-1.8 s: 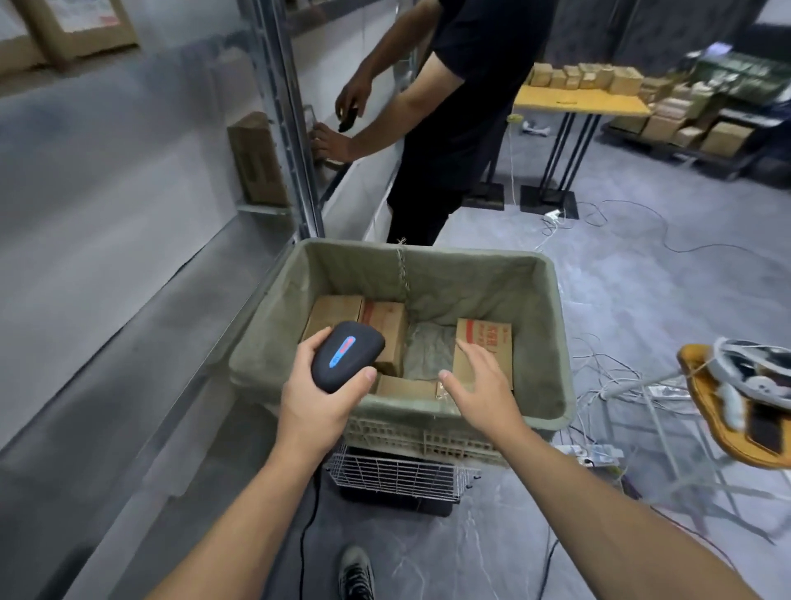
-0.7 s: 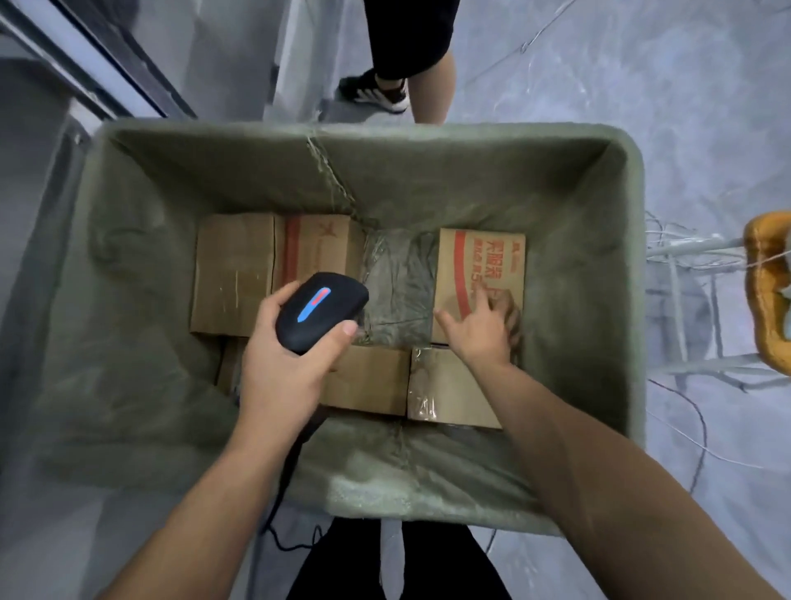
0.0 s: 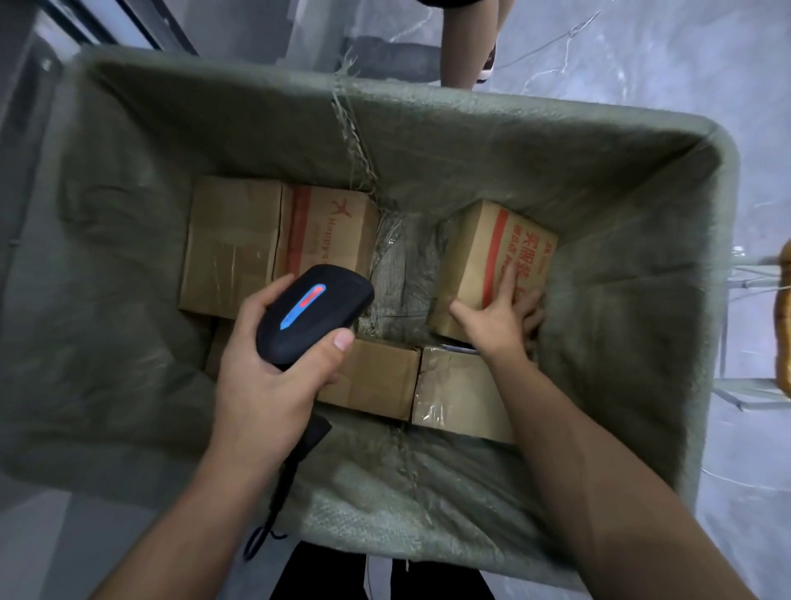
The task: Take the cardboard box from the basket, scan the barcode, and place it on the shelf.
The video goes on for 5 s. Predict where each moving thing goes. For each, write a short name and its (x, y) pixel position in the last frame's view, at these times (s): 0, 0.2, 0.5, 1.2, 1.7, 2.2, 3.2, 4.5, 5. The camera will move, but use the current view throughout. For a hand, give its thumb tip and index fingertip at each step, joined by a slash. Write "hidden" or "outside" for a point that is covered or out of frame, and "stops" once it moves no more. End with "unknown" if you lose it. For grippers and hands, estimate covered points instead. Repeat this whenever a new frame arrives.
black barcode scanner: (313, 314) (304, 312) (300, 317) (273, 348) (204, 456) outside hidden hidden hidden
cardboard box with curved red stripe: (493, 272) (471, 275) (491, 277) (527, 286) (487, 284) (459, 458) hidden hidden hidden
left hand: (342, 338)/(300, 277) (334, 334)/(294, 274) (332, 341)/(288, 275) (316, 370)/(262, 306) (247, 521)/(186, 381) outside unknown
right hand: (445, 300)/(513, 260) (447, 304)/(503, 252) (492, 313)/(501, 269) (505, 331)/(563, 285) (493, 343)/(558, 272) (478, 577)/(647, 422) unknown

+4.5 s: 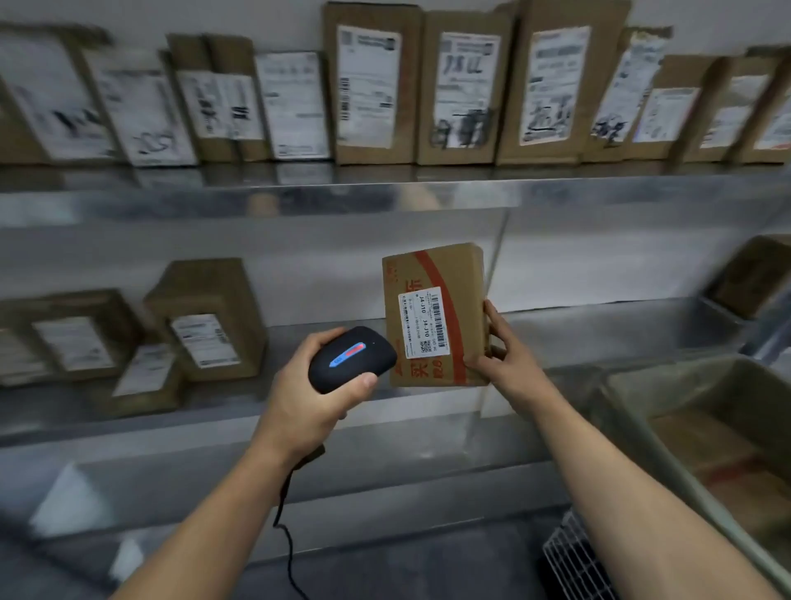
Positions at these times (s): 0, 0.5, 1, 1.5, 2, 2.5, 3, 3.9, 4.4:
black barcode scanner: (351, 360) (201, 367) (188, 337) (193, 320) (200, 317) (209, 309) (226, 321) (479, 369) (706, 415)
cardboard box with curved red stripe: (435, 315) (316, 314) (293, 308) (285, 306) (285, 302) (286, 305) (286, 305) (286, 305) hidden
left hand: (374, 381)/(352, 333) (217, 377)/(200, 344) (211, 343)/(185, 323) (213, 324)/(186, 308) (220, 319)/(190, 306) (230, 316)/(204, 297) (245, 329)/(224, 305) (498, 391)/(481, 351) (744, 443)/(700, 393)
right hand: (458, 353)/(482, 296) (345, 350)/(374, 293) (316, 349)/(337, 298) (299, 332)/(326, 292) (304, 328)/(325, 293) (312, 328)/(338, 299) (339, 327)/(355, 310) (561, 420)/(583, 398) (781, 502)/outside

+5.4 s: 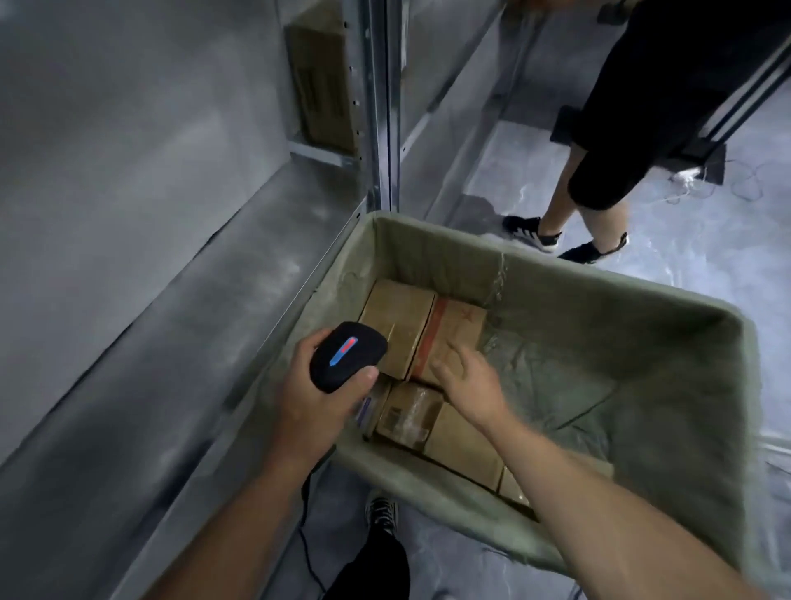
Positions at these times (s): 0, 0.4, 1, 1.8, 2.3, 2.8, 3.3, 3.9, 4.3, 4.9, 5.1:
black barcode scanner: (347, 355) (341, 325) (338, 324) (347, 333) (340, 331) (338, 330) (343, 330) (362, 327) (365, 331) (368, 339) (368, 346)
flat cardboard box marked 7786: (395, 324) (395, 324) (391, 324) (444, 337) (443, 340) (450, 317) (465, 324) (439, 350) (437, 357) (444, 345) (453, 327)
left hand: (374, 370)/(339, 332) (362, 335)/(338, 307) (357, 330)/(332, 307) (364, 339)/(342, 317) (355, 338)/(338, 316) (351, 337)/(338, 314) (361, 338)/(343, 312) (378, 336)/(364, 311) (381, 342)/(368, 316) (386, 355)/(368, 317) (396, 362)/(371, 323)
right hand: (433, 359)/(449, 340) (406, 333)/(422, 330) (400, 345)/(422, 322) (436, 353)/(478, 330) (387, 373)/(426, 330) (408, 356)/(427, 308) (432, 352)/(460, 328) (450, 381)/(481, 358) (441, 383)/(469, 363) (473, 381)/(486, 340) (486, 375)/(504, 329)

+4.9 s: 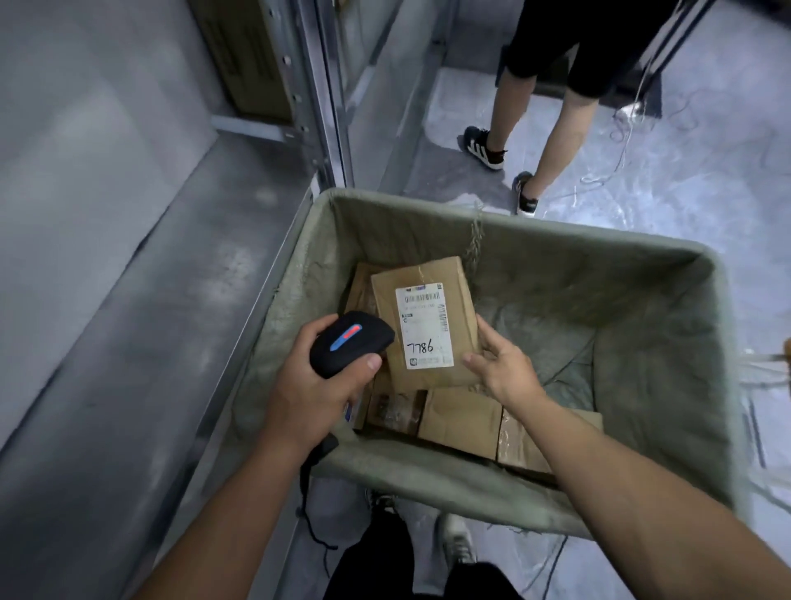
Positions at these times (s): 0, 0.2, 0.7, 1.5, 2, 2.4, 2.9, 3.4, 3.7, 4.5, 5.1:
black barcode scanner: (350, 343) (355, 358) (415, 516) outside outside hidden hidden hidden hidden hidden hidden
flat cardboard box marked 7786: (426, 324) (451, 324) (607, 417) outside hidden hidden hidden hidden hidden hidden hidden
left hand: (374, 359)/(345, 316) (391, 373)/(352, 328) (463, 512)/(411, 476) outside outside unknown
right hand: (463, 358)/(471, 314) (478, 353)/(490, 301) (533, 350)/(554, 282) (477, 412)/(469, 327) (450, 554)/(387, 473) outside outside outside outside outside outside

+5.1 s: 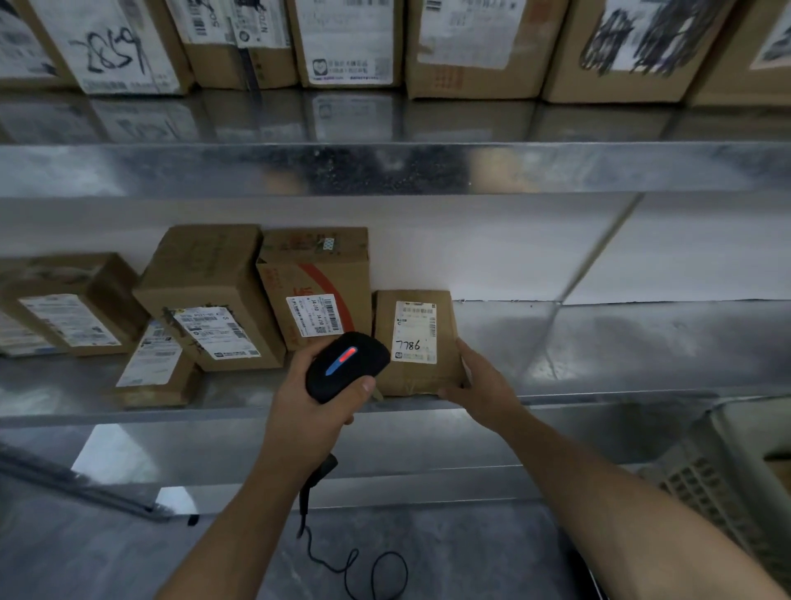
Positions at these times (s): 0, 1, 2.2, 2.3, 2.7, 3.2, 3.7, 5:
black barcode scanner: (346, 365) outside outside outside outside outside outside outside
left hand: (377, 382)/(343, 344) outside outside outside outside outside outside outside
right hand: (440, 390)/(454, 338) outside outside outside outside outside outside outside

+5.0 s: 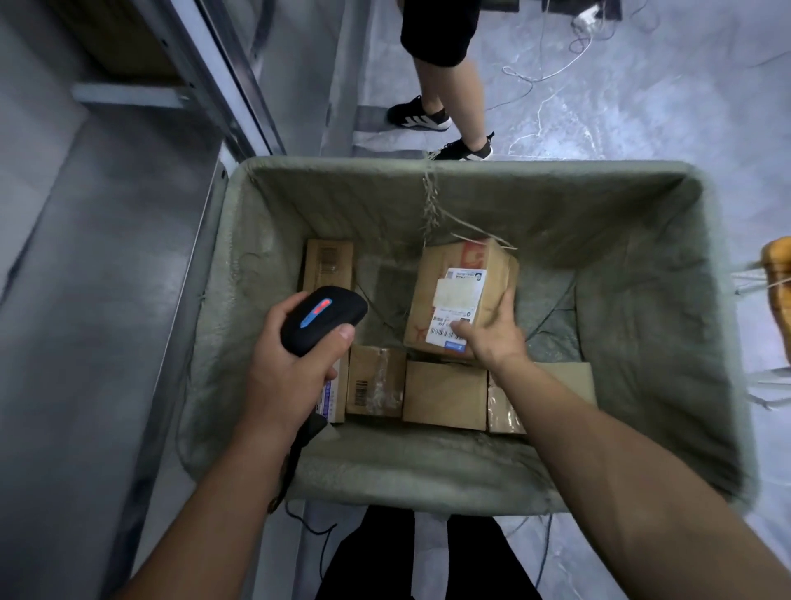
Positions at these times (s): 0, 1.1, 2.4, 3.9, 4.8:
black barcode scanner: (323, 319) outside hidden hidden hidden
cardboard box with straight red band and star logo: (460, 299) (361, 304) outside outside outside
left hand: (343, 328)/(313, 293) outside unknown
right hand: (449, 325)/(510, 286) (413, 381)/(429, 251) outside outside outside

